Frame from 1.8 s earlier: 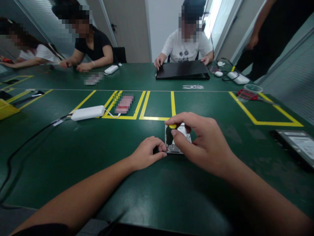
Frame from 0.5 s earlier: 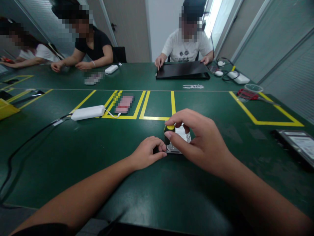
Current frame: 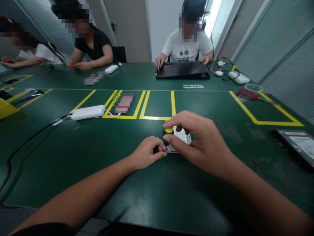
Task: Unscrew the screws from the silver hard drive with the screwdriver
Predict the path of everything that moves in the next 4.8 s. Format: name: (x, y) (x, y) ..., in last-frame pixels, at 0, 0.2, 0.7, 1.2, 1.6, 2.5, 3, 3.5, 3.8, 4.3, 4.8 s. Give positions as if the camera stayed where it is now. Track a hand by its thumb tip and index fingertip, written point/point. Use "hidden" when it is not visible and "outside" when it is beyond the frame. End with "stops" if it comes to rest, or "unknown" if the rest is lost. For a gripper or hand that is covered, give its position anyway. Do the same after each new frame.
right hand: (169, 137)/(165, 130) (170, 136)/(165, 130) (167, 138)/(166, 131) (171, 138)/(165, 131) (171, 137)/(166, 131) (170, 137)/(167, 130) (169, 134)/(171, 127) (170, 136)/(166, 126) (169, 138)/(165, 127) (170, 137)/(165, 128) (169, 140)/(165, 125)

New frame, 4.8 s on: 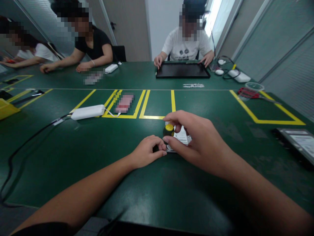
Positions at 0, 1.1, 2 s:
black and yellow screwdriver: (168, 132) (209, 117) (207, 137)
right hand: (169, 139)/(165, 124) (203, 125)/(197, 115) (215, 144)/(203, 136)

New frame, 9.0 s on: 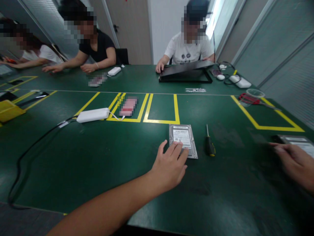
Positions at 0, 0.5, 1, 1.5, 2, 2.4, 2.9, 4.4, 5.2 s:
left hand: (187, 166)/(189, 150) (187, 166)/(189, 150) (186, 166)/(189, 150) (183, 159)/(188, 149) (182, 157)/(188, 149) (180, 158)/(186, 150) (182, 159)/(186, 153) (184, 158)/(188, 157) (185, 158)/(186, 159)
right hand: (277, 148)/(273, 147) (279, 152)/(279, 149) (264, 146)/(266, 147) (212, 140)/(209, 142) (196, 144)/(194, 146) (197, 145)/(195, 150) (197, 148)/(194, 150) (190, 156)/(190, 163) (190, 157)/(188, 163)

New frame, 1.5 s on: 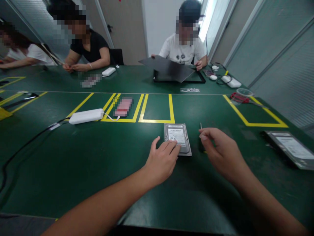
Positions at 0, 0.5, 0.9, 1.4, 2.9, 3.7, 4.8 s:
left hand: (177, 156)/(182, 147) (176, 155)/(182, 147) (175, 156)/(180, 148) (176, 157)/(180, 150) (178, 155)/(181, 155) (179, 155)/(179, 156) (181, 155)/(182, 155)
right hand: (203, 137)/(201, 140) (190, 142)/(187, 144) (190, 142)/(188, 147) (190, 145)/(188, 148) (183, 153)/(183, 160) stops

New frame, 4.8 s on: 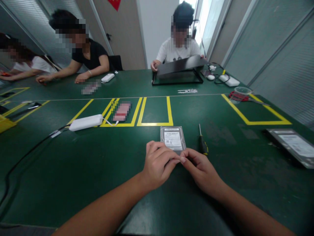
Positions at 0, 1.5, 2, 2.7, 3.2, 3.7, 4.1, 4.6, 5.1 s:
black and yellow screwdriver: (202, 142) (202, 142) (202, 142) (201, 139) (202, 139) (212, 136) (225, 142) (215, 149) (214, 147)
left hand: (178, 158)/(179, 159) (188, 156)/(186, 155) (189, 155)/(188, 155) (189, 156)/(188, 159) (184, 167)/(184, 160) (184, 171)/(186, 158) (183, 173)/(186, 159) stops
right hand: (180, 157)/(181, 164) (199, 145)/(202, 140) (199, 145)/(202, 140) (198, 146)/(202, 140) (203, 144)/(207, 141) (213, 132)/(218, 129) (233, 132)/(228, 127) (217, 142)/(214, 135) (215, 142)/(212, 135)

